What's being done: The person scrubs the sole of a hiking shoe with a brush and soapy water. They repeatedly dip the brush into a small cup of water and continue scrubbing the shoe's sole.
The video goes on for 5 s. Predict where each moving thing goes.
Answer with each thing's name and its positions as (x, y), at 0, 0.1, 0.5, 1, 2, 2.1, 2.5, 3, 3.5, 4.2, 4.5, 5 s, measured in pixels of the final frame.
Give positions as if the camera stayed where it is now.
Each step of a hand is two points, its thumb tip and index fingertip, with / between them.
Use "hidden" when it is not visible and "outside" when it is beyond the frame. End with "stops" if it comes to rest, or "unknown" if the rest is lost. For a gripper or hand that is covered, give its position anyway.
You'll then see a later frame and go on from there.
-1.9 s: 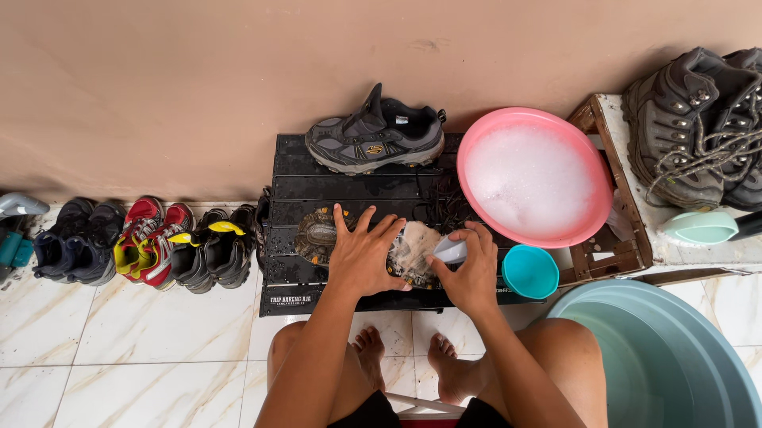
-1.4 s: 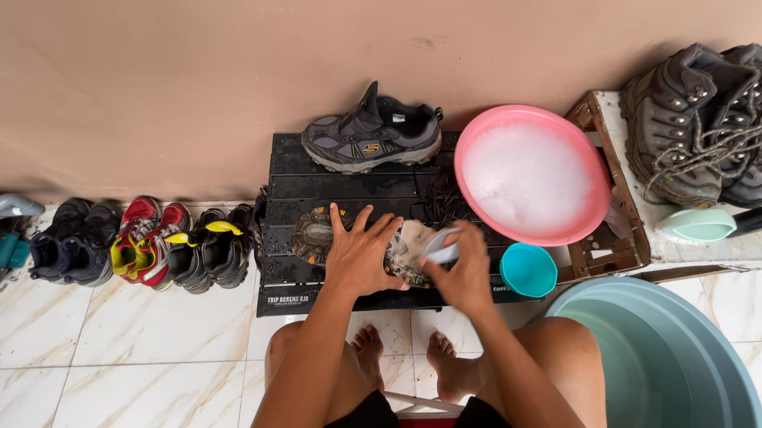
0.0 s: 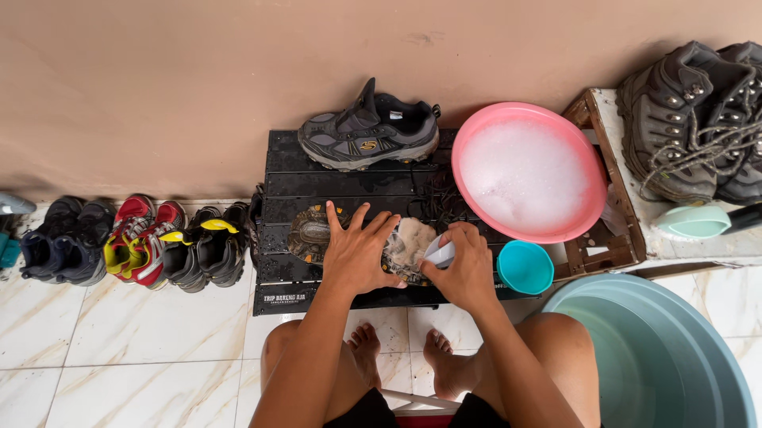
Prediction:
hiking shoe with muddy orange-studded sole: (361, 240) (358, 241) (360, 241) (361, 239) (362, 243) (360, 244) (361, 245) (361, 244) (364, 244) (368, 244) (369, 240) (388, 217)
small white scrub brush: (439, 252) (421, 264) (420, 260) (450, 249) (427, 252) (447, 243) (421, 252) (416, 254) (448, 244) (448, 248) (448, 257) (433, 268)
left hand: (399, 281)/(397, 218) (399, 282)/(397, 218) (400, 282)/(396, 219) (401, 275)/(392, 213) (408, 258)/(385, 209) (406, 270)/(384, 209) (408, 261)/(380, 211) (402, 276)/(391, 214) (397, 286)/(396, 220) (354, 265)/(381, 214) (354, 251)/(384, 216) (392, 250)/(379, 212)
right hand: (419, 264)/(443, 248) (404, 281)/(421, 257) (397, 279)/(422, 259) (424, 257)/(451, 241) (405, 262)/(434, 250) (423, 250)/(454, 239) (398, 267)/(425, 251) (396, 274)/(419, 255) (427, 247)/(451, 234) (433, 249)/(447, 230) (432, 260)/(443, 237) (414, 285)/(436, 249)

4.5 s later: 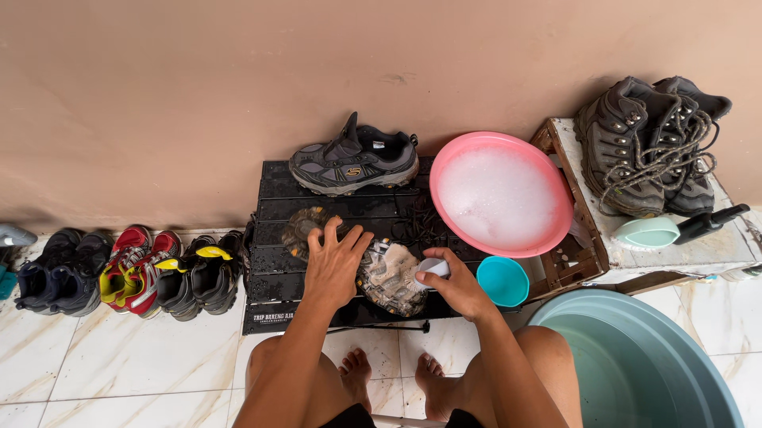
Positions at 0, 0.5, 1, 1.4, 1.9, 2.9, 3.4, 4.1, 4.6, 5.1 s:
hiking shoe with muddy orange-studded sole: (356, 258) (373, 235) (363, 238) (366, 236) (367, 238) (367, 233) (367, 236) stops
small white scrub brush: (431, 272) (417, 283) (417, 268) (421, 259) (509, 276) (463, 272) (433, 265) (428, 252) (423, 271) (423, 271)
small teal cup: (502, 281) (502, 281) (502, 281) (502, 281) (501, 278) (467, 273) (469, 279) stops
left hand: (342, 268)/(369, 234) (377, 267)/(365, 232) (367, 278)/(360, 237) (370, 276)/(366, 239) (372, 277)/(365, 240) (372, 275)/(365, 238) (374, 275)/(367, 238) (363, 284)/(359, 242) stops
right hand: (415, 275)/(426, 255) (398, 299)/(420, 266) (399, 283)/(426, 246) (402, 275)/(429, 243) (485, 284)/(515, 276) (444, 281)/(466, 268) (417, 277)/(439, 255) (416, 272)/(427, 258) (472, 263)/(475, 263) (513, 283)/(509, 286)

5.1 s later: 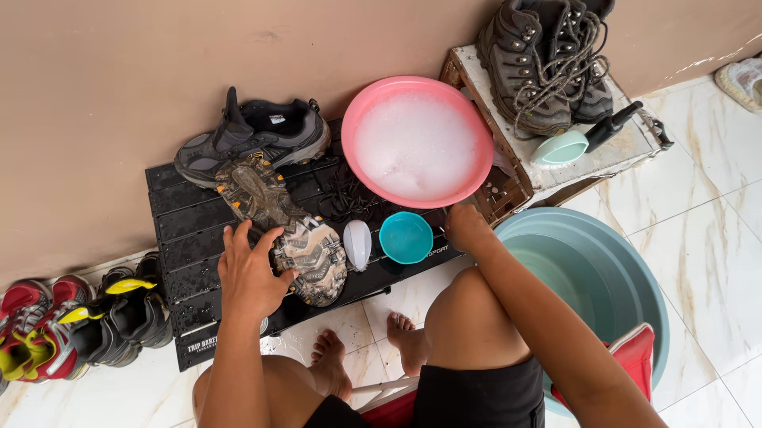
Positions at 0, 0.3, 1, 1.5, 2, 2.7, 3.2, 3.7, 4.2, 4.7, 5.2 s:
small white scrub brush: (357, 244) (357, 244) (357, 244) (357, 244) (357, 244) (350, 238) (314, 248) (326, 260) (325, 260) (332, 248) (355, 229)
left hand: (294, 272)/(278, 231) (295, 270)/(279, 228) (296, 267)/(282, 226) (298, 266)/(283, 224) (299, 265)/(285, 225) (298, 267)/(282, 225) (300, 266)/(285, 224) (306, 284)/(284, 224) (307, 286)/(285, 224) (310, 283)/(287, 222) (308, 289)/(282, 225)
right hand: (452, 226)/(449, 230) (440, 233)/(442, 233) (439, 229)/(436, 228) (439, 249)/(435, 245) (443, 239)/(439, 236) (348, 241)/(352, 220) (344, 252)/(316, 245) (321, 279)/(331, 270) (317, 279)/(328, 264) (327, 264)/(327, 240) (347, 242)/(352, 217)

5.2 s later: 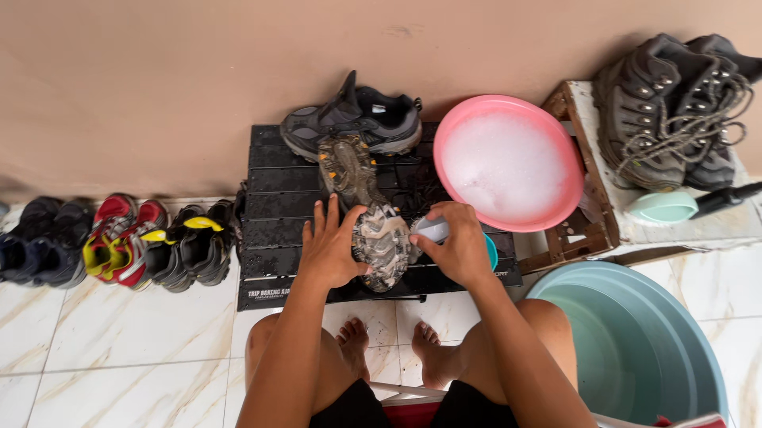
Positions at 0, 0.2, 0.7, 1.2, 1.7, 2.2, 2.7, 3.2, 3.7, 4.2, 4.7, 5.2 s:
small white scrub brush: (430, 231) (477, 244) (466, 241) (400, 241) (391, 248) (395, 250) (409, 232) (395, 252) (393, 254) (393, 254) (393, 250) (399, 237)
right hand: (418, 240)/(430, 218) (460, 248)/(478, 243) (453, 239)/(470, 239) (388, 250)/(401, 246) (378, 264)/(392, 254) (385, 267)/(396, 257) (394, 245)/(395, 227) (382, 264)/(381, 246) (380, 271)/(378, 252) (378, 271)/(378, 250) (381, 261)/(381, 242) (387, 247)/(392, 226)

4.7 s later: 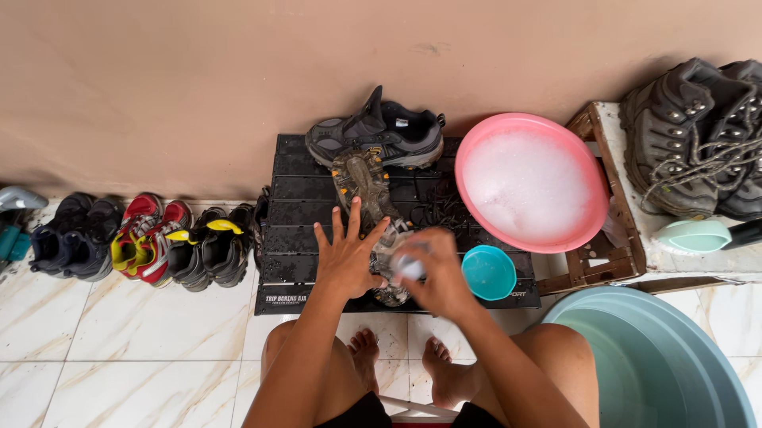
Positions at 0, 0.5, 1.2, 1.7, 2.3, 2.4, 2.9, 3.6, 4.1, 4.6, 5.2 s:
small white scrub brush: (408, 264) (415, 251) (427, 249) (416, 261) (436, 239) (419, 254) (411, 242) (421, 232) (403, 248) (404, 250) (410, 260)
left hand: (382, 284)/(387, 219) (383, 283)/(385, 219) (384, 283)/(386, 219) (387, 283)/(389, 217) (386, 282)/(387, 217) (387, 284)/(390, 219) (387, 283)/(388, 218) (389, 283)/(390, 219) (391, 284)/(392, 218) (396, 283)/(393, 217) (398, 287)/(392, 217)
right hand: (396, 274)/(397, 256) (402, 260)/(408, 240) (415, 259)/(420, 239) (403, 272)/(407, 249) (420, 248)/(429, 229) (404, 262)/(414, 242) (395, 253)/(406, 233) (406, 240)/(426, 233) (390, 264)/(406, 252) (388, 266)/(405, 256) (395, 277)/(412, 264)

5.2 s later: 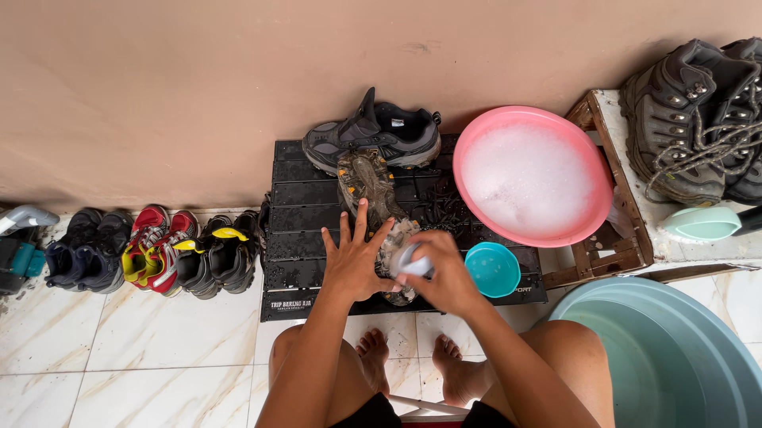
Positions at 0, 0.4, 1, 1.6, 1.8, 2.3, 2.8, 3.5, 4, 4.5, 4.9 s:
small white scrub brush: (412, 262) (432, 243) (411, 268) (427, 268) (420, 274) (422, 265) (427, 262) (432, 260) (413, 278) (421, 267) (466, 237)
left hand: (401, 289)/(392, 219) (402, 291)/(393, 219) (405, 293)/(394, 219) (398, 294)/(391, 218) (399, 296)/(391, 217) (400, 294)/(393, 217) (399, 294)/(391, 217) (398, 294)/(391, 217) (396, 293)/(390, 217) (401, 298)/(389, 218) (395, 273)/(376, 221)
right hand: (397, 279)/(414, 265) (419, 253)/(436, 245) (396, 288)/(414, 276) (415, 281)/(429, 270) (407, 293)/(420, 282) (411, 281)/(425, 270) (416, 272)/(430, 265) (419, 271)/(434, 262) (400, 299)/(415, 285) (408, 285)/(421, 274) (455, 235)/(470, 236)

